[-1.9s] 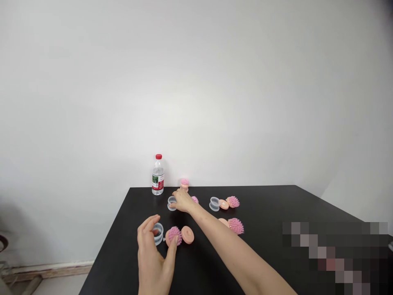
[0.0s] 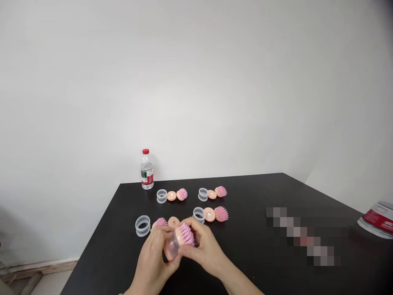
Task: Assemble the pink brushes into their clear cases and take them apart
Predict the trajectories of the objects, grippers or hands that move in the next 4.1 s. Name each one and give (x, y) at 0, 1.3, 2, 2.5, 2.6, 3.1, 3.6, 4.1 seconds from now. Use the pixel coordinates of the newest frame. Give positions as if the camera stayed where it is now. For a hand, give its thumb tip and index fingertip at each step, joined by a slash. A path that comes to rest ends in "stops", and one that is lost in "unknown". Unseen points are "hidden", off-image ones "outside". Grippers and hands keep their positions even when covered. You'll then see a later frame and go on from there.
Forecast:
pink bristle brush head: (185, 235) (186, 236) (187, 238) (194, 240) (196, 241) (242, 246) (242, 258) (240, 250)
clear plastic brush case: (175, 243) (175, 242) (175, 246) (172, 257) (173, 258) (184, 273) (184, 267) (184, 258)
peach round cap: (169, 250) (169, 247) (169, 252) (164, 270) (165, 272) (183, 278) (185, 279) (193, 268)
left hand: (180, 246)/(176, 239) (178, 245)/(176, 238) (182, 248)/(177, 235) (171, 249)/(177, 239) (171, 257)/(179, 243) outside/(191, 259) (189, 293)/(187, 259) (194, 275)/(190, 245)
right hand: (176, 251)/(178, 233) (181, 254)/(177, 225) (183, 259)/(178, 229) (190, 267)/(184, 230) (194, 265)/(186, 228) (244, 258)/(232, 234) (244, 276)/(229, 240) (216, 285)/(215, 253)

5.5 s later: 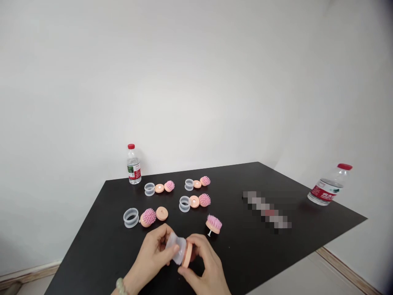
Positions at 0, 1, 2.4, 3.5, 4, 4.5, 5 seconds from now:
clear plastic brush case: (176, 247) (172, 240) (186, 235) (190, 232) stops
peach round cap: (187, 254) (200, 232) stops
left hand: (181, 245)/(173, 246) (177, 240)/(175, 234) (186, 243)/(190, 228) (173, 238)/(171, 260) unknown
right hand: (184, 266)/(186, 244) (197, 237)/(196, 221) (223, 218)/(221, 210) (225, 218)/(221, 211) (225, 218)/(221, 212) (225, 218)/(221, 211) (213, 180)/(211, 178)

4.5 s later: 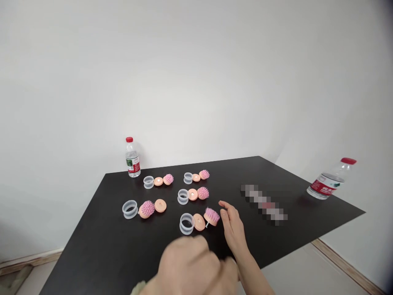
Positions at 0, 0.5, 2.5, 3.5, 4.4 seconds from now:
pink bristle brush head: (204, 175) (204, 175) (211, 177) (192, 212) (193, 217)
clear plastic brush case: (188, 178) (188, 178) (191, 177) (176, 219) (178, 222)
left hand: (199, 248)/(205, 237) (186, 228)/(196, 229) (195, 175)/(191, 169) (187, 224)/(179, 208) (192, 232)/(182, 212)
right hand: (222, 210)/(219, 204) (212, 174)/(210, 172) (208, 178)/(211, 171) (195, 231)/(186, 204) (195, 237)/(184, 207)

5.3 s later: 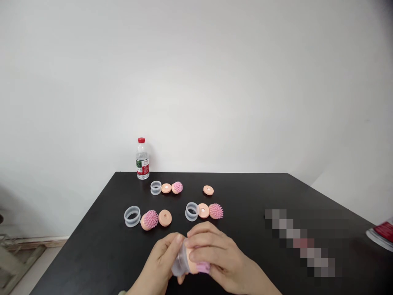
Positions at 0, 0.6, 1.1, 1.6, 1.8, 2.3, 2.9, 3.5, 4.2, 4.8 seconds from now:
pink bristle brush head: (198, 261) (196, 244) (196, 245) (198, 247) (198, 247) (194, 240) (194, 240) (201, 256) (185, 233) (165, 232)
clear plastic brush case: (181, 260) (180, 248) (178, 247) (180, 246) (180, 247) (177, 243) (177, 244) (189, 255) (172, 247) (182, 230)
left hand: (186, 233)/(190, 257) (183, 235)/(189, 242) (183, 236)/(190, 239) (191, 253)/(188, 238) (196, 264)/(187, 237) (195, 260)/(183, 230) (196, 259)/(182, 230) (185, 256)/(198, 249) (187, 246)/(180, 224) (177, 237)/(170, 218)
right hand: (203, 258)/(190, 261) (197, 280)/(192, 223) (196, 261)/(191, 230) (197, 255)/(190, 238) (197, 282)/(195, 238) (197, 259)/(192, 220) (197, 275)/(194, 213) (191, 235)/(187, 236) (211, 194)/(210, 188) (204, 190)/(203, 184)

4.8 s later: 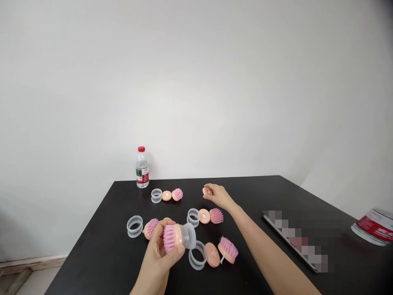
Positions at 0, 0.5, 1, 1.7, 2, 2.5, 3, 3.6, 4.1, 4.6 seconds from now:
pink bristle brush head: (173, 238) (170, 232) (175, 235) (175, 236) (175, 236) (177, 237) (184, 248) (183, 247) (184, 250) (182, 231)
clear plastic brush case: (188, 236) (184, 231) (187, 235) (187, 236) (187, 237) (188, 239) (197, 244) (196, 241) (197, 243) (184, 243)
peach round cap: (206, 191) (201, 226) (200, 233) (200, 235) (199, 235) (200, 237) (207, 239) (203, 236) (205, 242) (188, 248)
left hand: (184, 242)/(176, 225) (177, 229)/(173, 222) (179, 234)/(178, 222) (181, 234)/(180, 226) (182, 234)/(180, 226) (184, 241)/(183, 230) (198, 267)/(186, 237) (195, 260)/(187, 233) (194, 258)/(188, 236) (186, 239)/(175, 223)
right hand: (204, 196)/(203, 190) (195, 235)/(192, 214) (196, 252)/(190, 221) (195, 257)/(189, 221) (195, 259)/(190, 222) (197, 263)/(192, 224) (201, 250)/(197, 241) (195, 232)/(197, 239) (192, 224)/(196, 239) (188, 242)/(185, 223)

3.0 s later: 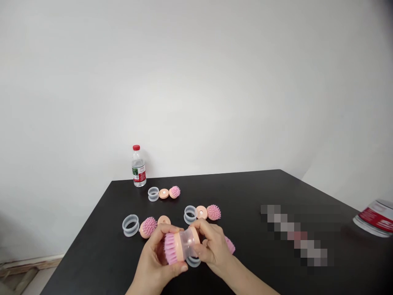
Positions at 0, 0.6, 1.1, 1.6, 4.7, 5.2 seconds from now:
pink bristle brush head: (173, 247) (173, 246) (175, 249) (173, 229) (209, 171) (209, 171)
clear plastic brush case: (189, 243) (188, 239) (189, 241) (176, 241) (209, 175) (209, 175)
peach round cap: (196, 238) (194, 234) (197, 240) (179, 246) (209, 178) (209, 178)
clear plastic brush case: (153, 194) (153, 194) (153, 194) (153, 194) (146, 195) (157, 232)
peach round cap: (164, 193) (164, 193) (164, 193) (164, 193) (149, 190) (169, 223)
left hand: (188, 266)/(178, 235) (187, 258)/(179, 231) (187, 257)/(181, 235) (179, 238)/(169, 221) unknown
right hand: (192, 248)/(191, 239) (188, 230)/(191, 236) (186, 222)/(191, 237) (182, 240)/(179, 221) (150, 194)/(151, 187) (171, 233)/(167, 214)

